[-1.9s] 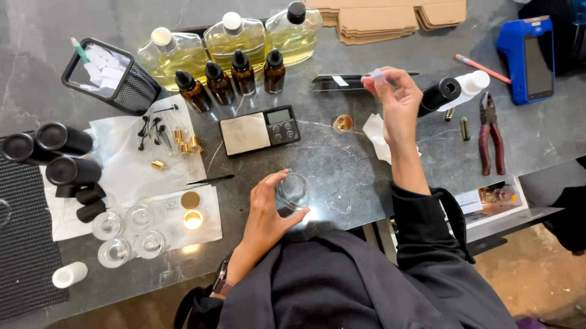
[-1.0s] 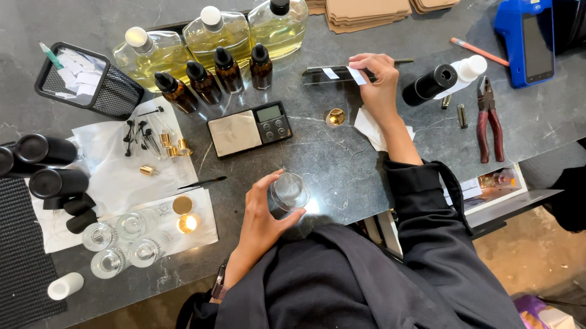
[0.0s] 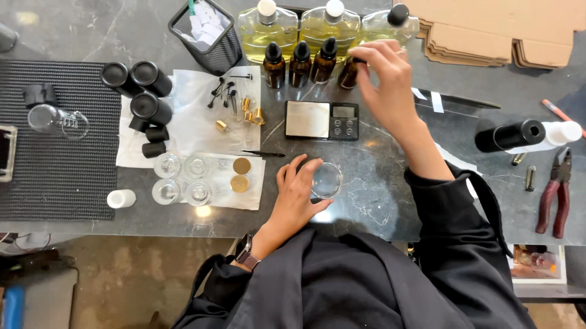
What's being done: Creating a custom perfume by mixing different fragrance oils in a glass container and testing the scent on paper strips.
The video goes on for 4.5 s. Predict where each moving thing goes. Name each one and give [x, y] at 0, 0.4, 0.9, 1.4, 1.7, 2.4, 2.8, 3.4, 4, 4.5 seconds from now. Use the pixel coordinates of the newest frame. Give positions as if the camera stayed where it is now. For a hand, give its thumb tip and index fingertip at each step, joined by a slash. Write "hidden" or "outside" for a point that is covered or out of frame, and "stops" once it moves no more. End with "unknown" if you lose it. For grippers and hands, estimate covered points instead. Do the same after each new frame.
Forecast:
crumpled white tissue: [458, 166] [458, 166] [350, 162] [334, 159] [323, 164] [324, 170] [331, 154] [329, 159] [335, 157] [317, 165]
right hand: [362, 62]/[351, 54] [389, 148]/[388, 135] [362, 176]/[357, 171] [343, 177]/[332, 181] [330, 178]/[322, 185] [337, 173]/[326, 180] [331, 169]/[327, 173] [328, 171]/[326, 176] [332, 171]/[329, 176] [328, 174]/[325, 182]

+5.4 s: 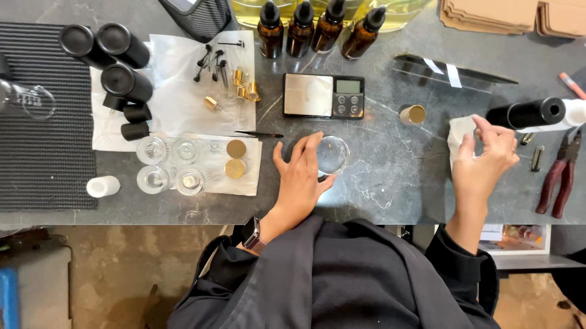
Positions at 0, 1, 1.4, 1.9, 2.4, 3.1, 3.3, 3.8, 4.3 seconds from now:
crumpled white tissue: [461, 137] [477, 166] stops
amber glass bottle: [270, 40] [305, 135] [341, 178] [358, 180] [340, 173] [291, 150] [292, 150] [294, 153] [298, 158]
black dropper cap with glass pipette: [269, 15] [351, 107] [399, 169] [416, 165] [440, 144] [385, 123] [383, 123] [384, 124] [404, 114]
left hand: [333, 178]/[319, 136] [304, 169]/[279, 135] [313, 177]/[339, 194] [332, 178]/[342, 204] [318, 167]/[329, 191] [279, 162]/[286, 155] [279, 163]/[286, 155] [282, 165]/[289, 157] [286, 168]/[292, 159]
right hand: [464, 136]/[467, 118] [332, 120]/[338, 97] [391, 190]/[397, 150] [438, 167]/[420, 158] [451, 144]/[438, 136] [397, 118]/[388, 116] [394, 118]/[384, 117] [395, 118]/[385, 118] [417, 109]/[407, 105]

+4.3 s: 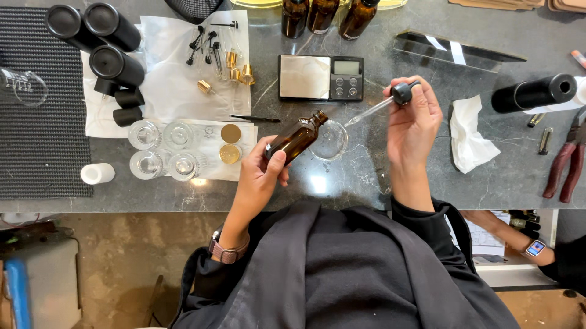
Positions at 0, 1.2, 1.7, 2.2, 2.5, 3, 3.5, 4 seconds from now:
amber glass bottle: [294, 141] [293, 125] [275, 71] [258, 17] stops
black dropper cap with glass pipette: [403, 92] [316, 91] [281, 36] outside stops
amber glass bottle: [358, 19] [358, 19] [358, 19] [358, 19] [367, 22] [348, 139] [352, 155] [357, 160]
black dropper cap with glass pipette: outside outside outside [384, 2] [392, 8] [405, 122] [414, 142] [417, 143]
left hand: [281, 151]/[288, 142] [291, 150]/[270, 113] [292, 160]/[274, 130] [298, 159]/[287, 133] [310, 153]/[304, 131] [323, 152]/[328, 127] [314, 149]/[335, 160] [322, 152]/[337, 170]
right hand: [416, 86]/[406, 83] [305, 104]/[299, 85] [260, 5]/outside outside [380, 19]/[381, 6] [385, 138]/[394, 114] [427, 146]/[415, 131] [430, 142]/[429, 139]

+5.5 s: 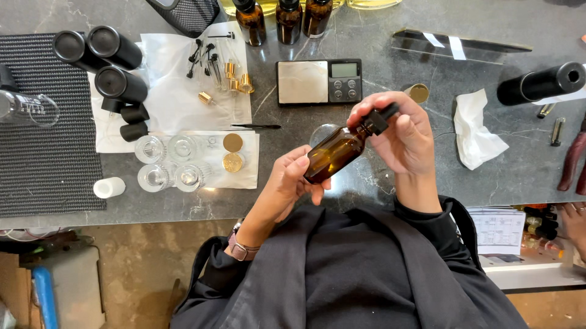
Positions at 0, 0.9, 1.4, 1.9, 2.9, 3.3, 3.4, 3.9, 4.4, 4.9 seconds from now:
amber glass bottle: [334, 154] [319, 149] [304, 139] [306, 141] [321, 154] [329, 155] [330, 156] [328, 158] [328, 162] [336, 160]
black dropper cap with glass pipette: [378, 120] [414, 96] [384, 125] [387, 123] [425, 99] [391, 117] [373, 129] [373, 143] [371, 152] [379, 143]
left hand: [309, 157]/[326, 165] [297, 154]/[300, 158] [285, 148]/[291, 147] [286, 149]/[291, 149] [301, 162]/[304, 157] [309, 165]/[312, 158] [310, 165]/[313, 157] [306, 166]/[310, 157] [302, 163]/[308, 167] [321, 174]/[318, 154]
right hand: [402, 118]/[380, 108] [432, 95]/[419, 86] [397, 120]/[387, 115] [399, 117]/[390, 116] [444, 95]/[432, 87] [406, 111]/[396, 101] [392, 119]/[387, 107] [374, 143]/[380, 133] [376, 154]/[380, 147] [376, 146]/[375, 138]

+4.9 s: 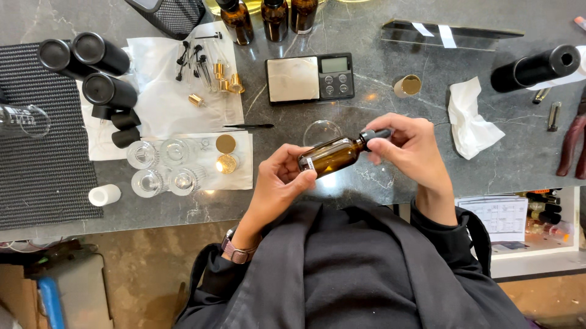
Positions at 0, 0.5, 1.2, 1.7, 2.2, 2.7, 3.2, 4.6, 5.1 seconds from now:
amber glass bottle: [331, 157] [334, 149] [345, 19] [339, 13] stops
black dropper cap with glass pipette: [372, 138] [371, 129] outside outside stops
left hand: [315, 172]/[312, 152] [326, 173]/[312, 140] [329, 171]/[295, 122] [328, 171]/[298, 121] [324, 182]/[291, 119] [114, 15]/outside outside outside outside
right hand: [369, 141]/[368, 133] [364, 132]/[362, 123] [344, 1]/outside [350, 3]/outside [361, 96]/[355, 96] [330, 97]/[322, 99] [333, 105]/[325, 105] [349, 118]/[341, 118] [351, 119]/[343, 119]

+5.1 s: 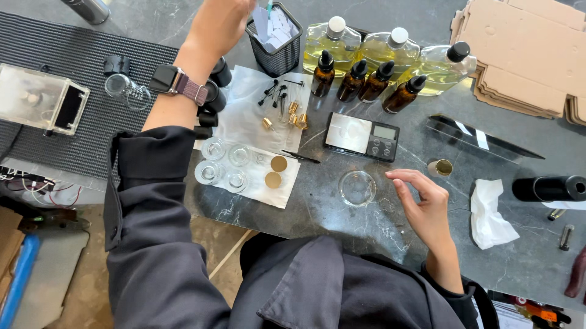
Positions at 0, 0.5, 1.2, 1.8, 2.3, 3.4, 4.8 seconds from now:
white paper test strip: [260, 22] [314, 87] [393, 182] [360, 204] [368, 190] [357, 198] [369, 191]
right hand: [396, 180]/[388, 179] [408, 183]/[409, 165] [401, 196]/[397, 177] [375, 211]/[368, 202] [374, 203]/[370, 196] [375, 206]/[368, 199] [378, 208]/[369, 199]

